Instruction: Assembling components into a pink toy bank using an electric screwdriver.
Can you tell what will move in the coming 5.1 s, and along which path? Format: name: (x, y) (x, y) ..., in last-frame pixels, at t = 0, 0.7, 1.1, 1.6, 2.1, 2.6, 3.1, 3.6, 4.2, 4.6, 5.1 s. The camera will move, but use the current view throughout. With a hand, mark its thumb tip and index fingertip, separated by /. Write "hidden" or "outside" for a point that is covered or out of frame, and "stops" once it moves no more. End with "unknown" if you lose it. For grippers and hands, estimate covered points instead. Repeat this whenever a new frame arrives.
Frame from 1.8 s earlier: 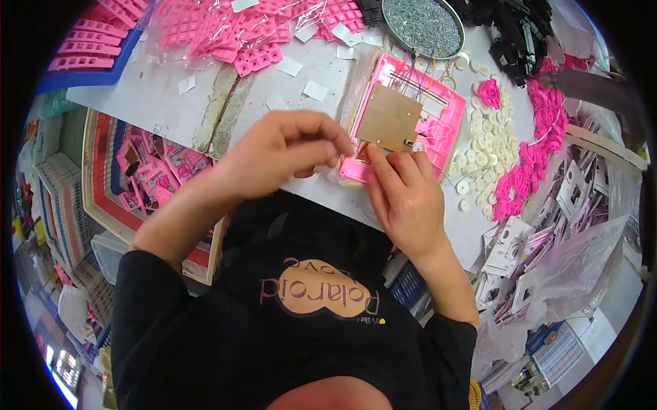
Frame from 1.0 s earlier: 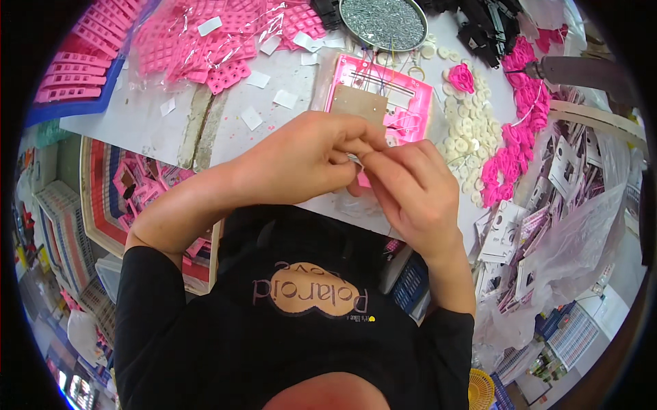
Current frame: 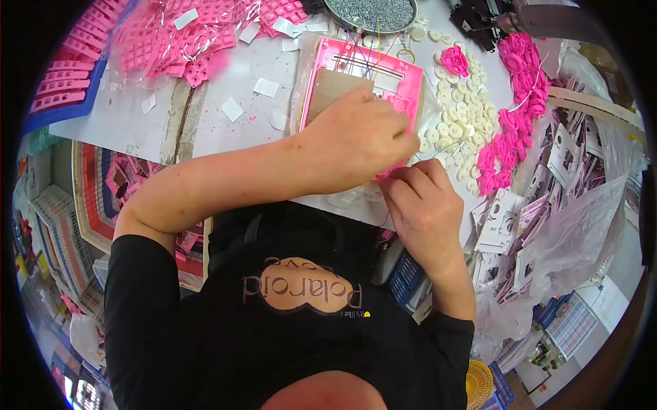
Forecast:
pink toy bank panel with circuit board: (363, 105) (364, 103) (361, 105) (357, 106) (356, 119) (356, 120) (356, 117) (353, 129) (358, 123) stops
left hand: (385, 156)/(396, 147) (386, 156)/(408, 129) (348, 195)/(379, 180) (342, 199)/(380, 177) (358, 48)/(355, 28) (365, 50)/(378, 38) (364, 68)/(364, 64) (368, 100)/(371, 96) (369, 78)/(372, 70) (372, 77)/(373, 75) (370, 78)/(376, 75)
right hand: (389, 189)/(392, 186) (389, 181)/(394, 172) (385, 181)/(392, 173) (391, 105)/(401, 103) (365, 81)/(364, 72) (390, 71)/(393, 56) (376, 121)/(381, 120) (380, 121)/(384, 113) (393, 98)/(397, 93) (392, 97)/(398, 89) (388, 95)/(389, 83)

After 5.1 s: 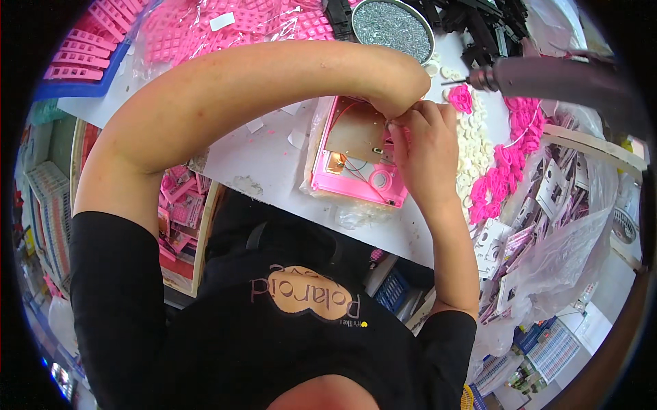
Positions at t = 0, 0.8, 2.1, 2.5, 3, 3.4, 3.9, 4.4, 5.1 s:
pink toy bank panel with circuit board: (365, 150) (367, 150) (365, 150) (365, 151) (382, 143) (378, 142) (371, 141) (367, 142) (370, 147)
black plastic feeder mechanism: hidden hidden hidden hidden hidden (497, 90) (382, 151) (377, 139) (377, 130)
left hand: (384, 109)/(389, 107) (382, 109)/(383, 108) (381, 103)/(388, 92) (382, 102)/(381, 92) (368, 111)/(372, 103) (364, 116)/(366, 105) (355, 101)/(358, 91) (358, 102)/(359, 92) (362, 101)/(366, 93)
right hand: (399, 127)/(401, 116) (399, 153)/(396, 130) (393, 142)/(397, 115) (403, 112)/(400, 93) (486, 108)/(490, 96) (492, 94)/(501, 84) (394, 147)/(401, 99) (394, 145)/(398, 117) (403, 141)/(410, 116)

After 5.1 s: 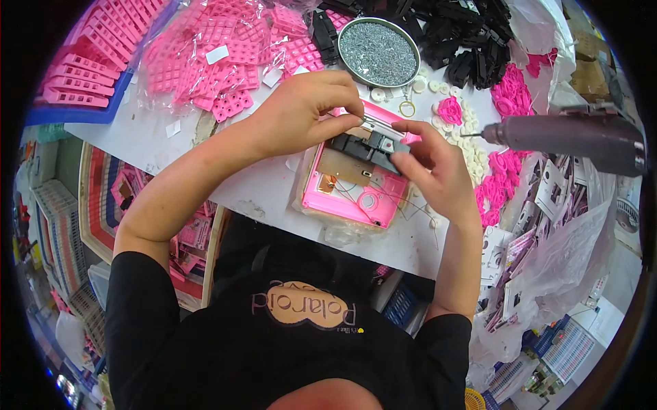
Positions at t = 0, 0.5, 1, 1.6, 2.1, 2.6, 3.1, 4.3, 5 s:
gray electric screwdriver: (567, 136) (567, 136) (567, 136) (567, 136) (567, 136) (550, 47) (538, 85) (531, 227) (506, 205)
black plastic feeder mechanism: (368, 150) (369, 147) (368, 148) (365, 152) (368, 156) (376, 153) (376, 153) (381, 151) (366, 167)
left hand: (351, 124)/(354, 116) (357, 136)/(354, 129) (355, 133)/(349, 127) (359, 138)/(351, 131) (365, 144)/(356, 134) (382, 64)/(384, 61) (381, 67)/(373, 63) (367, 172)/(361, 166) (331, 180)/(337, 159)
right hand: (393, 159)/(398, 133) (382, 162)/(385, 129) (382, 166)/(378, 136) (389, 170)/(381, 142) (386, 172)/(384, 144) (559, 59)/(553, 35) (511, 76)/(512, 41) (488, 218)/(506, 140) (426, 177)/(445, 126)

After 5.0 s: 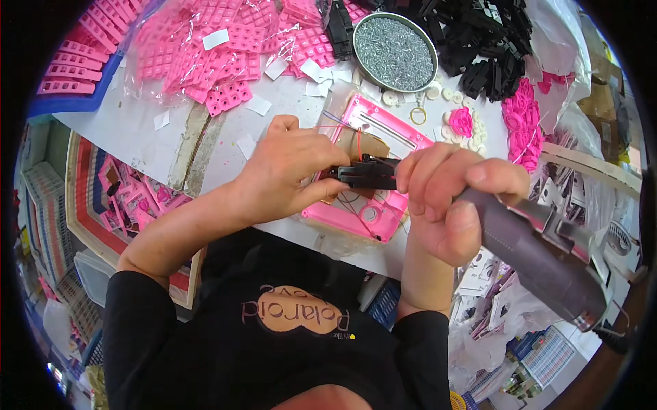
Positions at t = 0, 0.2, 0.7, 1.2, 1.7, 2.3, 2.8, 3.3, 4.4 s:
gray electric screwdriver: (518, 244) (509, 247) (488, 280) (510, 241) (517, 239) (581, 145) (581, 145) (581, 145) (573, 216)
black plastic feeder mechanism: (370, 174) (372, 178) (377, 181) (376, 184) (377, 188) (378, 183) (394, 135) stops
left hand: (333, 188)/(343, 167) (335, 192)/(341, 170) (335, 199)/(345, 177) (337, 202)/(348, 178) (340, 191)/(343, 183) (332, 195)/(345, 171) (353, 174)/(372, 117) (364, 127)/(368, 101) (396, 186)/(399, 182)
right hand: (453, 219)/(482, 166) (440, 227)/(467, 177) (403, 246)/(431, 207) (416, 220)/(438, 164) (402, 206)/(425, 170) (386, 197)/(389, 157) (422, 123)/(440, 124) (410, 152)/(415, 129) (540, 211)/(570, 104)

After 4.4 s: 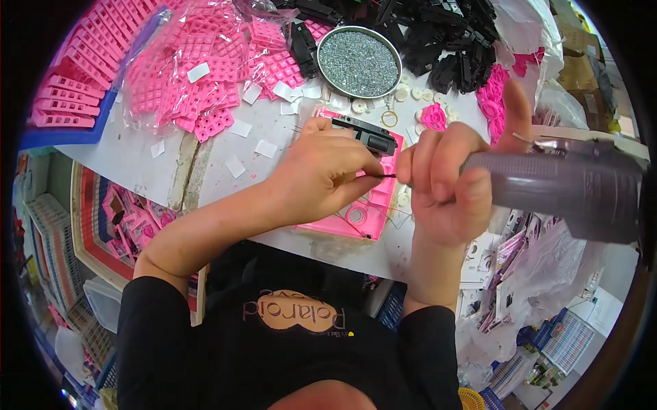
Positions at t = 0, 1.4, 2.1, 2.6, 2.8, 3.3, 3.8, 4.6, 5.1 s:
pink toy bank panel with circuit board: (351, 178) (352, 180) (346, 181) (156, 141) (111, 219) (141, 215) hidden hidden hidden
gray electric screwdriver: (549, 184) (549, 206) (492, 112) hidden hidden hidden hidden hidden hidden
black plastic feeder mechanism: (364, 135) (364, 135) (372, 140) (113, 87) hidden hidden hidden hidden hidden
left hand: (370, 186)/(371, 181) (384, 169)/(385, 150) (358, 153)/(362, 135) (117, 122)/(113, 89) (108, 194)/(110, 177) (138, 224)/(139, 228) (132, 229)/(127, 226) (125, 233)/(123, 233) (366, 324)/(394, 292)
right hand: (485, 176)/(513, 69) (504, 177)/(537, 102) (396, 99)/(416, 79) (425, 330)/(424, 313) (361, 291)/(358, 292) (344, 253)/(349, 246) (326, 294)/(330, 289) (335, 285)/(341, 284) (372, 300)/(382, 282)

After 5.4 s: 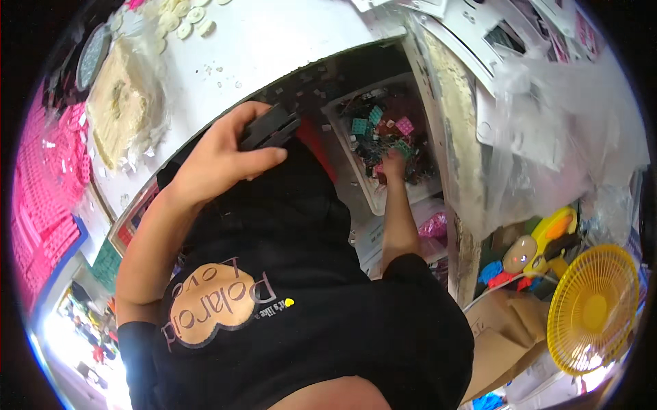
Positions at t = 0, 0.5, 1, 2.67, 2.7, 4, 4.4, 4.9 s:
black plastic housing parts: (269, 129) (263, 128) (301, 139) outside outside (149, 33) stops
small black plastic part: hidden hidden hidden hidden hidden (359, 151) (364, 145) (386, 184)
left hand: (281, 159)/(282, 123) (286, 161)/(281, 117) (312, 169)/(315, 115) outside outside (88, 207)/(87, 191) (98, 175)/(101, 161) (217, 182)/(224, 171)
right hand: (382, 153)/(388, 148) (392, 147)/(393, 147) (361, 159)/(356, 156) (390, 182)/(392, 179) (390, 183)/(392, 181) (367, 150)/(363, 149) (371, 139)/(367, 139) (384, 183)/(379, 178)

